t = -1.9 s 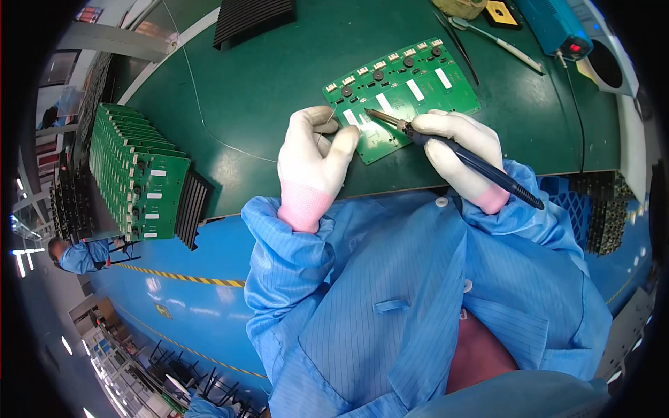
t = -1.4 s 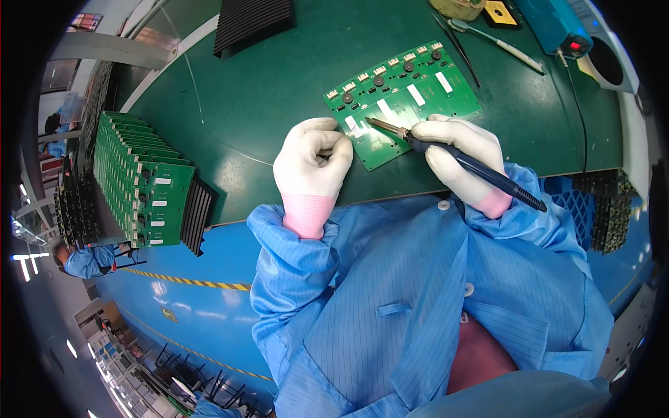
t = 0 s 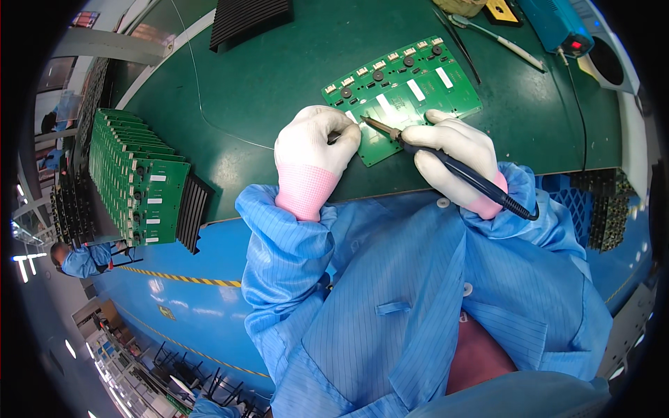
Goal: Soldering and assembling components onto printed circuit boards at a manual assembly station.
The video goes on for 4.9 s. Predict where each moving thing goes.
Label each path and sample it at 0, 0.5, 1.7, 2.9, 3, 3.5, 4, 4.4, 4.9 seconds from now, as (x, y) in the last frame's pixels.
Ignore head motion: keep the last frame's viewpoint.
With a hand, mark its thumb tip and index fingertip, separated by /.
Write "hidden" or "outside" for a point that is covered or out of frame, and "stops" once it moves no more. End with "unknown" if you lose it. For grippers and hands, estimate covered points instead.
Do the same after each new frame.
dark blue soldering iron: (450, 163) (449, 166) (451, 174) (496, 96) (478, 135) (460, 156) (473, 137) (564, 35) (548, 14)
thin silver solder wire: (210, 124) (212, 122) (219, 132) (201, 139) (201, 139) (202, 133) (205, 130) (192, 127) (192, 127)
left hand: (349, 132)/(347, 132) (350, 132)/(347, 132) (358, 138)/(352, 135) (357, 160)/(309, 101) (347, 160)/(305, 110) (314, 152)/(308, 144) (318, 149)/(314, 140) (293, 154)/(268, 123) (368, 180)/(304, 108)
right hand: (428, 161)/(413, 143) (426, 161)/(411, 142) (431, 169)/(415, 151) (487, 98)/(466, 68) (469, 136)/(446, 107) (439, 161)/(422, 135) (456, 151)/(438, 123) (547, 19)/(534, 5) (504, 22)/(511, 14)

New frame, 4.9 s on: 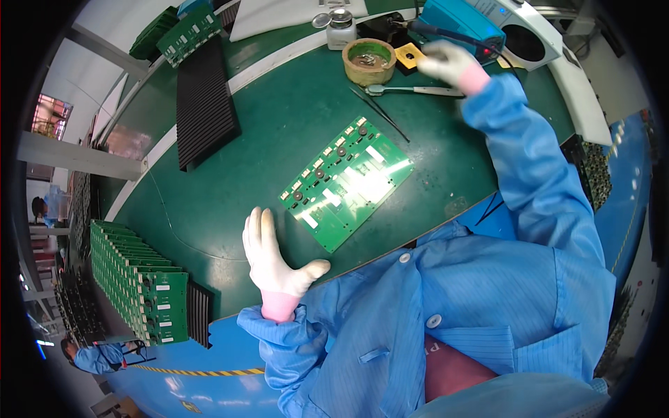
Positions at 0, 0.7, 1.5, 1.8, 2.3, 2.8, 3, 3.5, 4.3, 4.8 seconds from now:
white and green toothbrush: (415, 90) (386, 35) (412, 158) (408, 152) (415, 162) (371, 17) (375, 22) (382, 95) (402, 155) (415, 165)
left hand: (337, 261)/(270, 214) (354, 254)/(296, 191) (336, 237)/(302, 176) stops
right hand: (418, 66)/(424, 52) (389, 40)/(381, 29) (439, 164)/(408, 150) (435, 165)/(405, 149) (437, 158)/(405, 141) (391, 29)/(367, 8) (395, 33)/(370, 19) (414, 104)/(375, 92) (423, 162)/(387, 151) (425, 165)/(389, 152)

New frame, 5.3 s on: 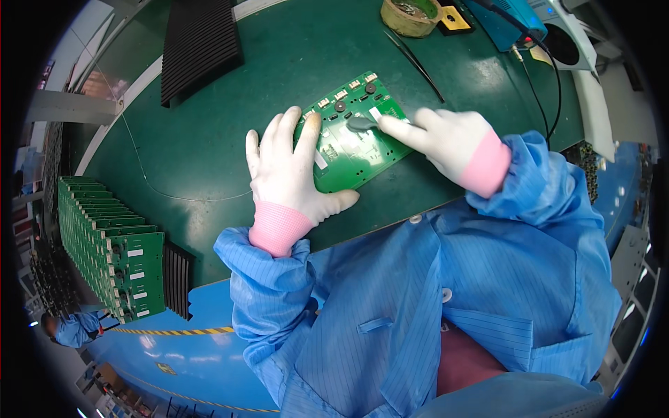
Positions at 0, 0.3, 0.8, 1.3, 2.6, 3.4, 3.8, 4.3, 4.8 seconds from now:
green printed circuit board: (354, 135) (357, 137) (359, 136) (358, 137) (342, 142) stops
white and green toothbrush: (412, 131) (419, 143) (420, 141) (415, 150) (372, 139) (377, 148) (347, 165) (352, 172) (356, 180)
left hand: (342, 191)/(319, 121) (340, 194)/(317, 117) (343, 191)/(320, 121) (339, 193)/(320, 115) (331, 199)/(299, 125) (331, 196)/(298, 123) (334, 196)/(293, 119) (333, 194)/(283, 116) (334, 193)/(284, 116)
right hand: (436, 144)/(397, 124) (437, 146)/(398, 127) (441, 141)/(394, 124) (431, 134)/(392, 126) (398, 147)/(351, 142) (398, 143)/(351, 131) (373, 165)/(330, 160) (372, 170)/(332, 160) (374, 180)/(336, 169)

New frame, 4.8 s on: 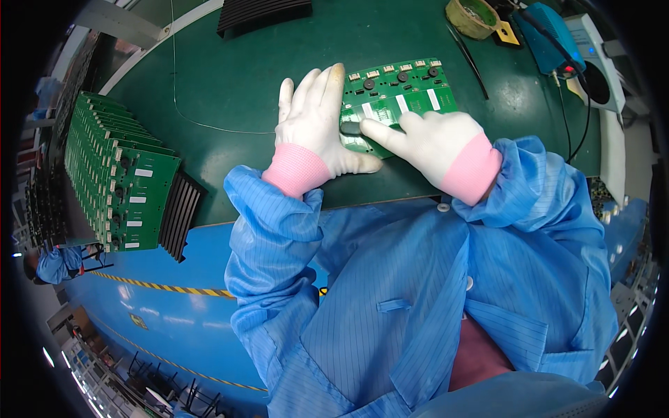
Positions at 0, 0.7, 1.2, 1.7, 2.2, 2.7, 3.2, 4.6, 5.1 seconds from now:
green printed circuit board: (389, 108) (390, 110) (390, 96) (385, 94) (383, 92) (377, 88) (383, 79) stops
white and green toothbrush: (408, 138) (511, 77) stops
left hand: (368, 159)/(341, 72) (367, 165)/(346, 73) (381, 173)/(325, 70) (378, 172)/(309, 69) (376, 168)/(296, 63) (374, 160)/(289, 66) (374, 147)/(290, 56) (373, 145)/(294, 55) (369, 146)/(294, 52)
right hand: (414, 152)/(381, 132) (504, 78)/(492, 54) (447, 65)/(426, 45) (451, 72)/(425, 42) (458, 62)/(430, 32) (451, 63)/(428, 37) (459, 54)/(432, 30) (461, 59)/(433, 35) (460, 61)/(434, 33)

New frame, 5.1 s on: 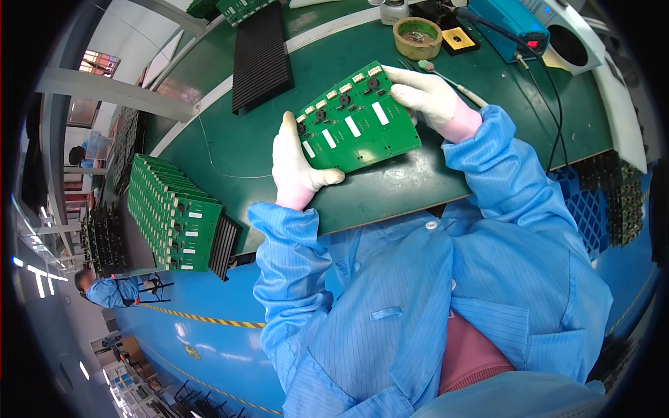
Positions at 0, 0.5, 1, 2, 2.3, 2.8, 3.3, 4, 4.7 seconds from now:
green printed circuit board: (349, 123) (353, 124) (356, 125) (355, 129) (359, 129) stops
dark blue soldering iron: (495, 27) (495, 27) (495, 27) (511, 68) (507, 79) (513, 60) (484, 124) (475, 129) (471, 144)
thin silver solder wire: (221, 175) (221, 175) (221, 175) (221, 175) (221, 175) (220, 163) (271, 129) (275, 130) (278, 129)
left hand: (351, 180)/(286, 119) (351, 178)/(289, 119) (356, 179)/(297, 126) (355, 178)/(299, 128) (348, 176)/(300, 134) (288, 172)/(279, 164) (381, 133)/(378, 131) stops
right hand: (394, 91)/(377, 73) (393, 96)/(375, 76) (397, 98)/(379, 79) (505, 56)/(489, 49) (504, 72)/(489, 60) (488, 41)/(482, 34) (468, 120)/(459, 111) (454, 126)/(447, 116) (446, 137)/(443, 130)

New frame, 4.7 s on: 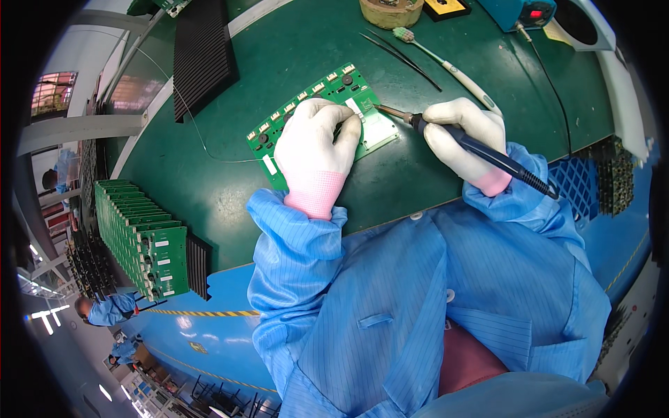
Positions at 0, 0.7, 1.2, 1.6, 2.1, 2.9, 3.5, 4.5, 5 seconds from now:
green printed circuit board: (324, 125) (324, 125) (324, 125) (319, 133) (319, 132) (324, 131) (322, 131) (321, 128) (303, 127)
dark blue soldering iron: (466, 143) (522, 11) outside (521, 3) stops
thin silver solder wire: (212, 157) (208, 191) (187, 210) (183, 194) stops
white and green toothbrush: (446, 66) (446, 66) (446, 66) (447, 68) (452, 73) (476, 74) (465, 103) (450, 75) (464, 75)
left hand: (352, 122)/(347, 121) (269, 161)/(264, 155) (236, 199)/(211, 181) (309, 186)/(250, 158) (313, 188)/(257, 155) (312, 189)/(258, 154) (312, 185)/(271, 154) (332, 167)/(300, 123) (320, 164)/(255, 124)
right hand: (434, 130)/(429, 123) outside outside (439, 52)/(441, 45) (402, 128)/(396, 111) (479, 69)/(465, 40) (452, 100)/(431, 87) (417, 84)/(395, 57) (344, 84)/(321, 68)

